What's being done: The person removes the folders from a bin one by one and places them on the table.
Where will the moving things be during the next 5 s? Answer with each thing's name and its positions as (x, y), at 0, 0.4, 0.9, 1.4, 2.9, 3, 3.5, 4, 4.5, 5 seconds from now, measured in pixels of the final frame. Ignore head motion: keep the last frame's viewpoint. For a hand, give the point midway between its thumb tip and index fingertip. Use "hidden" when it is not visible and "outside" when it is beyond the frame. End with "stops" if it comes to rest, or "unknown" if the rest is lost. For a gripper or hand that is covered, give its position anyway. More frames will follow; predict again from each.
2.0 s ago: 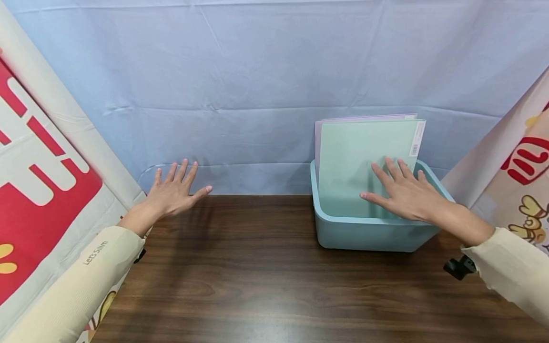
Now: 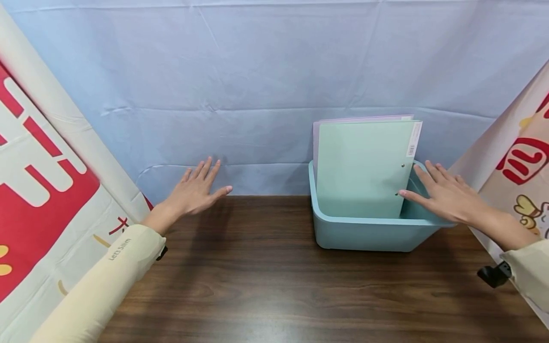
left hand: (231, 174) (243, 175) (258, 170) unknown

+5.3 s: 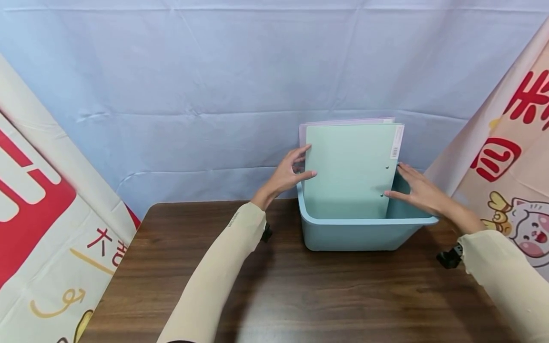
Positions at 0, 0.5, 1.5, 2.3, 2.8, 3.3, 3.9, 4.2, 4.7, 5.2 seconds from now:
mint green folder: (350, 175) (351, 176) (351, 176) (352, 177) (352, 178) (351, 178) (350, 174) (348, 167) (343, 159) (338, 150)
left hand: (320, 159) (323, 158) (327, 158) (338, 167) (340, 167) (338, 166) (336, 164) (334, 158) (328, 151) (322, 142)

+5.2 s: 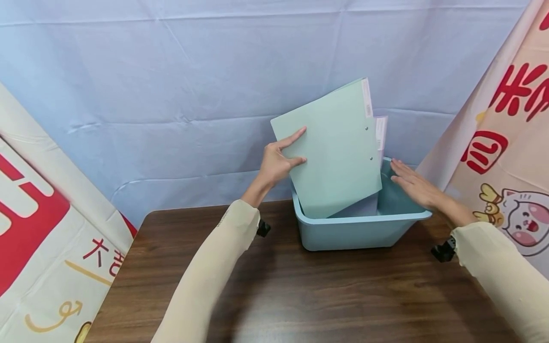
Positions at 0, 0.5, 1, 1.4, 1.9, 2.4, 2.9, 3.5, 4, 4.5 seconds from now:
mint green folder: (329, 151) (323, 143) (316, 135) (311, 130) (306, 126) (290, 122) (275, 127) (253, 139) (235, 155) (214, 167)
left hand: (313, 144) (304, 140) (289, 137) (281, 135) (270, 133) (255, 131) (239, 134) (218, 141) (205, 153) (184, 162)

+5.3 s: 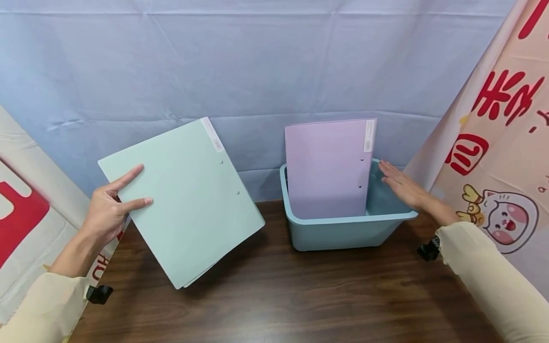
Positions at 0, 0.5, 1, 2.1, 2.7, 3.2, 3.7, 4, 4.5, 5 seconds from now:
mint green folder: (184, 200) (176, 218) (173, 224) (158, 245) (149, 250) (149, 255) (154, 259) stops
left hand: (155, 183) (152, 191) (149, 193) (145, 208) (140, 215) (137, 217) (136, 211) (140, 207) (149, 204) (173, 209)

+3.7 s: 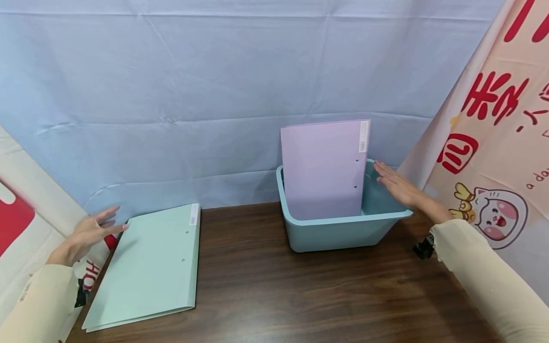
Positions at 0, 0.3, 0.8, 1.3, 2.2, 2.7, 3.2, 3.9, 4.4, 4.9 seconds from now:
left hand: (130, 216) (134, 212) (143, 209) (167, 213) (201, 233) (203, 244) (199, 245) (196, 241) (205, 222) (213, 212)

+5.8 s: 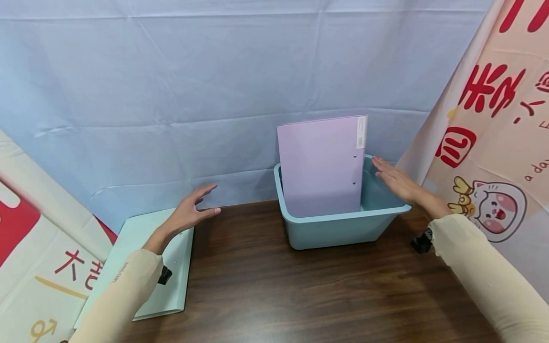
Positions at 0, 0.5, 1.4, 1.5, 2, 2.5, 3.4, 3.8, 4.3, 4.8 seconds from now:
left hand: (226, 198) (237, 188) (259, 176) (262, 174) (273, 165) (281, 158) (294, 152) (299, 150) (308, 152) (311, 155)

